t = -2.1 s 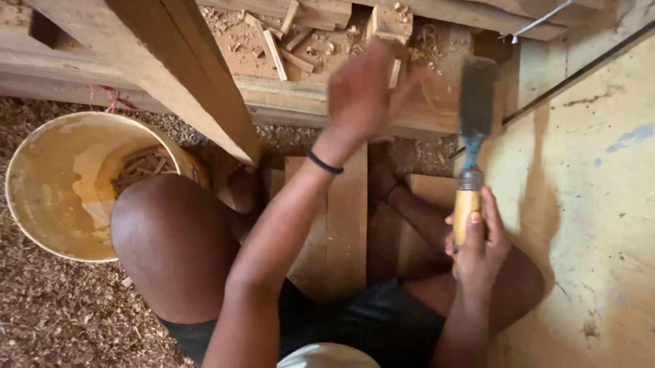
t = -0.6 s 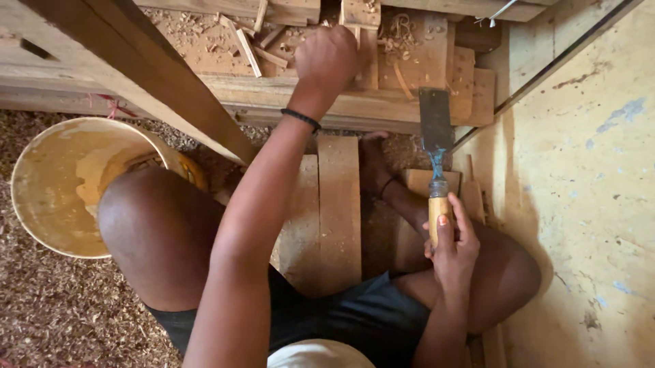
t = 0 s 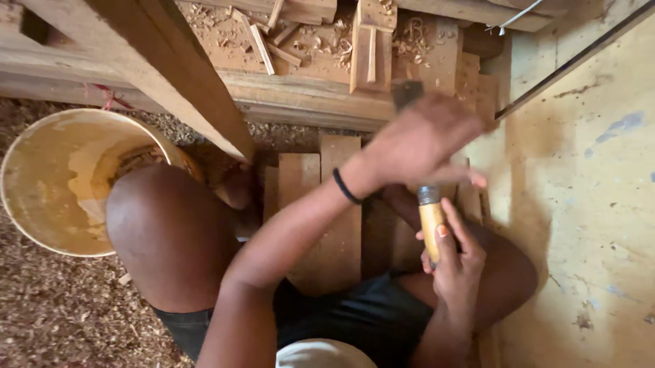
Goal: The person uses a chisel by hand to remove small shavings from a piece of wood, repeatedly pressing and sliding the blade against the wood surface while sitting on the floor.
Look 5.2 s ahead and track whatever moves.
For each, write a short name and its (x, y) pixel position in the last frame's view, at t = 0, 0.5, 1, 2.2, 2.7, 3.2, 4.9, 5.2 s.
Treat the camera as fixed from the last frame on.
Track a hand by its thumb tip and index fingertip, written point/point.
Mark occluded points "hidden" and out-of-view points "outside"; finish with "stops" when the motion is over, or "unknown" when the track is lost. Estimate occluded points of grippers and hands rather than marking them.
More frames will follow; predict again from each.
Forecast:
wide chisel with wooden handle: (423, 174) (410, 171) (403, 169) (393, 143) (393, 121) (413, 125) (435, 159) (432, 158)
left hand: (481, 181)/(475, 131) (469, 182)/(429, 163) (466, 163)/(430, 157) (442, 132)/(430, 126) (447, 111)/(432, 101) (439, 113)/(427, 94) outside (270, 22)/(252, 3)
right hand: (441, 226)/(444, 202) (438, 224)/(434, 197) (422, 225)/(424, 195) (395, 198)/(402, 165) (394, 170)/(397, 136) (429, 177)/(433, 153) (422, 209)/(442, 189) (414, 206)/(434, 190)

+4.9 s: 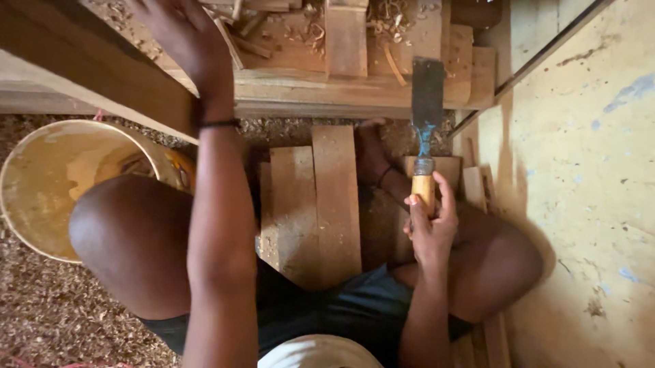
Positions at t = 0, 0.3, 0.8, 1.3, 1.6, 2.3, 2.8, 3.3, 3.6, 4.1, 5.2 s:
wide chisel with wooden handle: (425, 143) (421, 142) (423, 143) (423, 144) (423, 145) (423, 146) (422, 147) (422, 142) (429, 151) (388, 149) (384, 144)
left hand: outside (232, 14)/outside (234, 2)/outside (259, 16)/(234, 16) (241, 13)/(230, 13) (348, 30)/(332, 49) (354, 18)/(326, 30) (349, 33)/(340, 24) (452, 176)/(450, 137) (434, 162)/(403, 151) (433, 155)/(396, 152)
right hand: (413, 198)/(435, 174) (404, 195)/(427, 176) (406, 194)/(419, 183) (406, 195)/(419, 183) (407, 196)/(421, 182) (406, 197)/(421, 181) (407, 199)/(421, 180) (423, 199)/(438, 175) (435, 211)/(444, 180) (418, 201)/(413, 176) (411, 198)/(409, 173)

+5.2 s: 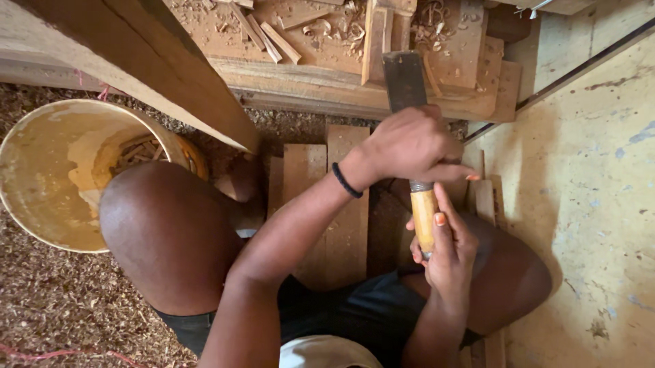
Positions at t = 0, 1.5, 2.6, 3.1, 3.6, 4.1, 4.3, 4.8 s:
wide chisel with wooden handle: (417, 155) (442, 172) (502, 192) (505, 183) (518, 202) (494, 191) (473, 186) (449, 171)
small wooden peg: (387, 33) hidden hidden hidden (327, 109) (349, 80) (359, 67) (389, 29)
left hand: (470, 174)/(428, 165) (391, 111)/(388, 108) (312, 129)/(307, 126) (310, 136)/(302, 130) (329, 117)/(319, 117) (394, 32)/(364, 30) (391, 37)/(369, 37) (396, 24)/(381, 19)
right hand: (441, 214)/(436, 186) (443, 232)/(456, 204) (470, 234)/(497, 228) (470, 233)/(497, 216) (480, 257)/(511, 235) (459, 243)/(490, 223) (448, 238)/(475, 216) (435, 230)/(457, 203)

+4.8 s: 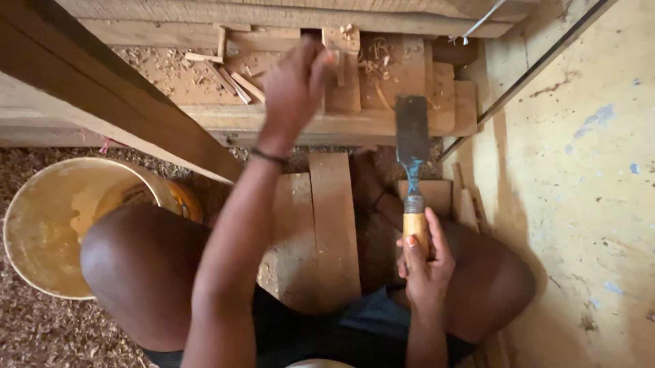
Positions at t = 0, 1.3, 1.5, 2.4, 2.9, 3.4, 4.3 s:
wide chisel with wooden handle: (413, 182) (374, 170) (374, 173) (364, 169) (359, 154) (358, 137) (357, 138)
left hand: (340, 62)/(331, 59) (410, 159)/(393, 154) (408, 148)/(392, 149) (404, 138)/(388, 143) (396, 126)/(387, 123) (397, 109)/(383, 107) (396, 108)/(382, 106)
right hand: (408, 238)/(427, 210) (401, 224)/(401, 198) (400, 223)/(399, 197) (373, 219)/(380, 190) (363, 198)/(371, 171) (361, 183)/(372, 153) (361, 184)/(371, 158)

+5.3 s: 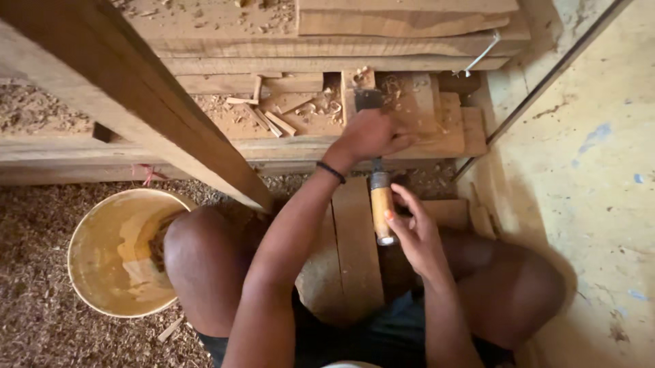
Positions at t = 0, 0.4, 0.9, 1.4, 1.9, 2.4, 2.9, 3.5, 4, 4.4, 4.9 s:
wide chisel with wooden handle: (377, 166) (376, 166) (375, 165) (377, 165) (376, 166) (376, 165) (376, 165) (415, 167) (418, 177) stops
left hand: (414, 141)/(403, 137) (413, 143)/(394, 144) (412, 143)/(397, 142) (413, 143)/(398, 141) (413, 144)/(398, 142) (413, 143)/(400, 143) (412, 142)/(402, 142) (413, 150)/(403, 135) (365, 121)/(357, 99) (358, 124)/(350, 101) (360, 123)/(349, 95)
right hand: (389, 213)/(397, 186) (565, 294)/(634, 259) (552, 273)/(606, 218) (526, 259)/(568, 195) (506, 258)/(545, 189) (569, 313)/(632, 225) (399, 227)/(411, 187) (408, 226)/(408, 212) (414, 227)/(412, 214) (413, 224)/(421, 207) (421, 223)/(433, 199)

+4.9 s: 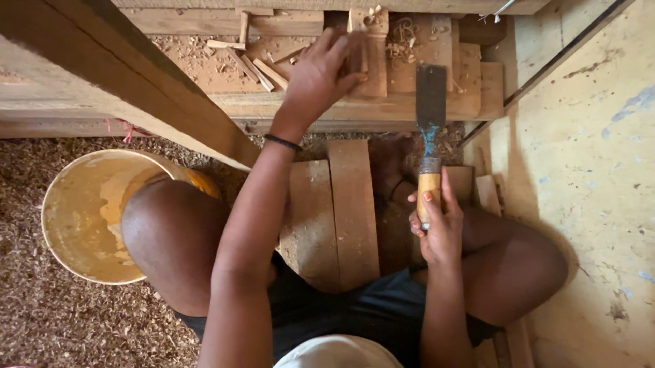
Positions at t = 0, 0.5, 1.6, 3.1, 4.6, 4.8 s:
wide chisel with wooden handle: (430, 145) (429, 145) (430, 149) (405, 162) (400, 162) (396, 161)
left hand: (365, 78)/(353, 41) (364, 77)/(364, 54) (369, 73)/(365, 54) (451, 163)/(410, 156) (448, 144)/(428, 146) (444, 140)/(428, 142)
right hand: (426, 194)/(441, 168) (422, 194)/(439, 166) (427, 198)/(443, 170) (431, 211)/(427, 182) (415, 214)/(421, 181) (406, 214)/(415, 179)

